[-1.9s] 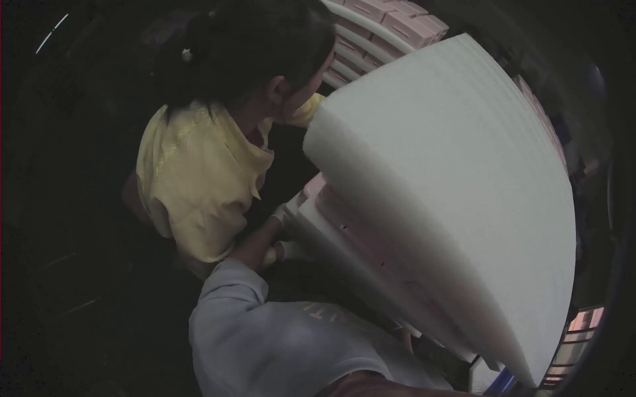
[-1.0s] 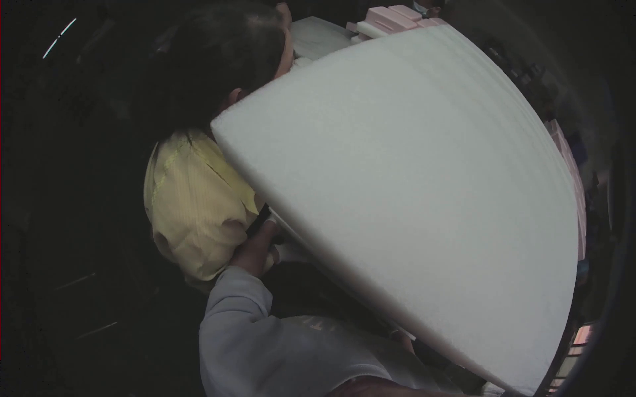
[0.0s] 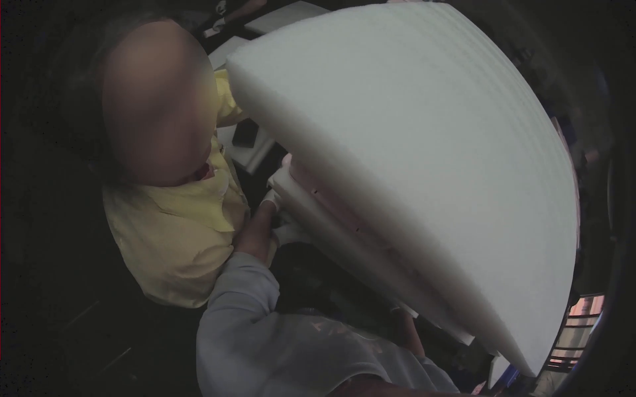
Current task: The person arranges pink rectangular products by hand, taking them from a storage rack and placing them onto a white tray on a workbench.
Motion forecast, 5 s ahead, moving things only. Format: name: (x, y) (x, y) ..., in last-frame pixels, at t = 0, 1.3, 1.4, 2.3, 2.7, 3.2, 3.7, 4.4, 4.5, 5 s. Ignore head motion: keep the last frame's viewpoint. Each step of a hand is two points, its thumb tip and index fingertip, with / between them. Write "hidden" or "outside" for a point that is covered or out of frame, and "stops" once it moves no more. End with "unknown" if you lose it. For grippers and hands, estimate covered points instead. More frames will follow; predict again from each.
white foam sheet: (427, 139) (532, 157) (530, 164) (573, 168) hidden (505, 378) (476, 297) (457, 274) (463, 277) (471, 274)
stack of pink boxes layered with foam: (363, 243) (444, 190) stops
left hand: (289, 169)/(280, 178) (285, 101)/(278, 65) (269, 66)/(286, 45) (355, 44)/outside unknown
right hand: (390, 309)/(397, 305) (543, 348)/(547, 336) (563, 350)/(571, 332) unknown

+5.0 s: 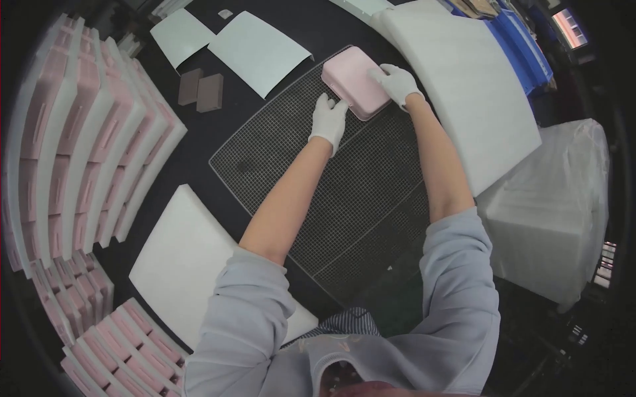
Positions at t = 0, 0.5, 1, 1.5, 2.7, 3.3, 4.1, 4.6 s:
pink rectangular box: (357, 81) (329, 82) (136, 302) (135, 295) (138, 297) hidden hidden hidden
left hand: (347, 102)/(326, 99) (302, 113)/(292, 91) (145, 309)/(147, 315) (134, 303)/(134, 296) (142, 322)/(141, 317) (328, 322)/(326, 308) (447, 348)/(444, 344) (451, 394)/(449, 390)
right hand: (373, 70)/(386, 69) (331, 84)/(350, 68) (148, 308)/(141, 277) (143, 307)/(141, 287) (161, 300)/(171, 282) (416, 342)/(407, 339) (336, 388)/(336, 384) outside

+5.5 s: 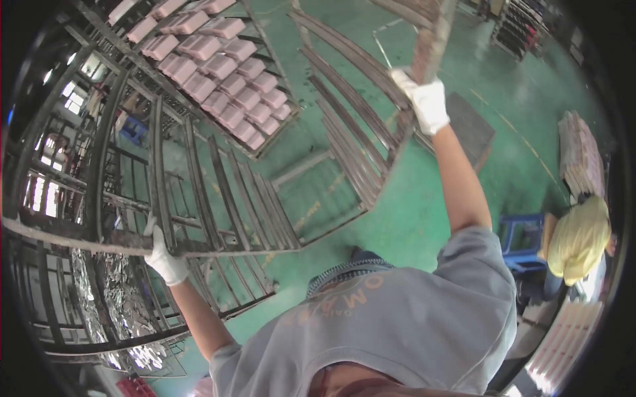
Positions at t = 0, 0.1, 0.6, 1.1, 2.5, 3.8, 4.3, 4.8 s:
empty metal rolling rack: (288, 169) (290, 138) (245, 125) (263, 110) (427, 25) outside outside outside
left hand: (165, 234)/(150, 222) (160, 231)/(153, 223) (171, 228)/(174, 228) (186, 160)/(186, 159) (278, 73)/(277, 68) outside outside outside/(207, 0)
right hand: (390, 68)/(392, 63) (403, 76)/(396, 69) (447, 86)/(435, 84) (467, 100)/(466, 91) (481, 44)/(484, 40) outside outside outside

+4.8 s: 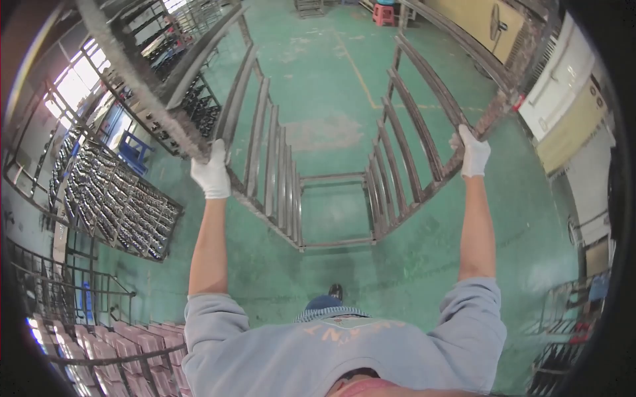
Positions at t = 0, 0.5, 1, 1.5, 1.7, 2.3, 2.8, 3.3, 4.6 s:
empty metal rolling rack: (333, 164) (342, 63) (317, 33) (309, 17) (308, 9) outside outside outside outside
left hand: (214, 141)/(200, 146) (275, 30)/(261, 41) (275, 8)/(266, 16) (280, 0)/(275, 5) outside outside outside outside (314, 22)/(317, 25)
right hand: (459, 118)/(479, 138) (400, 27)/(419, 40) (360, 5)/(361, 9) outside/(342, 3) outside outside outside outside outside

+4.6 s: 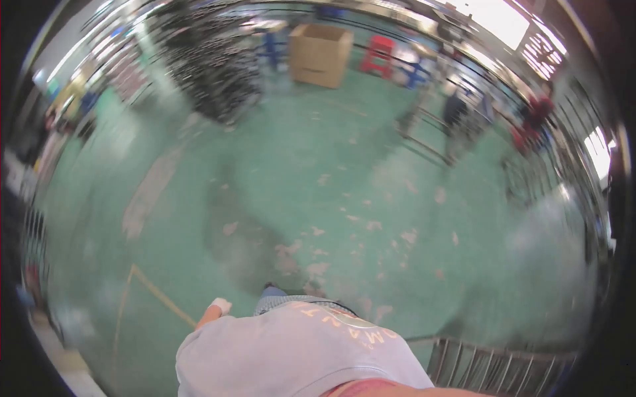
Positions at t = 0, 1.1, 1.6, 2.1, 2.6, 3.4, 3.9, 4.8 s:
metal rolling rack of pink boxes: (126, 71) (126, 71) (126, 71) (126, 71) (126, 71) (126, 71) (92, 67) (95, 62)
left hand: (226, 309)/(223, 310) (160, 294)/(159, 296) (114, 225)/(115, 231) (87, 160)/(88, 165) (95, 174)/(96, 177) (81, 142)/(81, 144) (76, 151)/(76, 152) (80, 114)/(82, 113)
right hand: (489, 338)/(490, 342) (125, 54)/(117, 62) (113, 47)/(107, 46) (85, 47)/(88, 45) (77, 80)/(77, 81) (106, 99)/(107, 98) (83, 85)/(85, 84) (90, 71)/(91, 69)

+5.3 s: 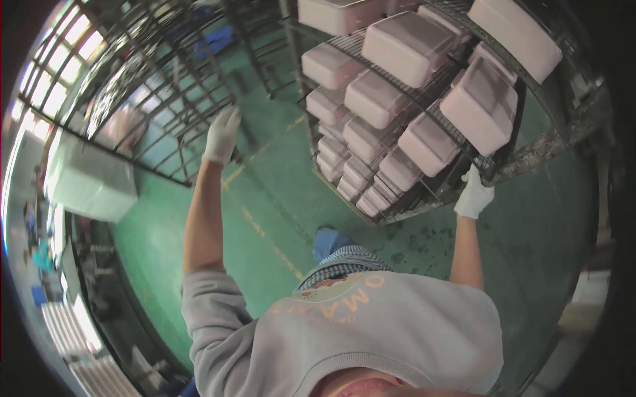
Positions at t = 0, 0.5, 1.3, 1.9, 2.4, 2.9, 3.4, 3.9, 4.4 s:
metal rolling rack of pink boxes: (407, 109) (382, 111) (372, 122) (380, 93) (382, 69) (397, 107) (408, 71) (421, 44) outside
left hand: (228, 130)/(229, 126) (306, 28)/(309, 22) (312, 21)/(305, 19) (328, 14)/(315, 16) (350, 23)/(344, 22) (336, 44)/(335, 37) (326, 24)/(323, 25) (318, 23)/(317, 21) outside
right hand: (475, 163)/(472, 172) (475, 173)/(489, 172) (456, 195)/(458, 204) (469, 142)/(465, 141) (465, 135)/(472, 139) (447, 137)/(448, 149) (481, 155)/(507, 166) unknown

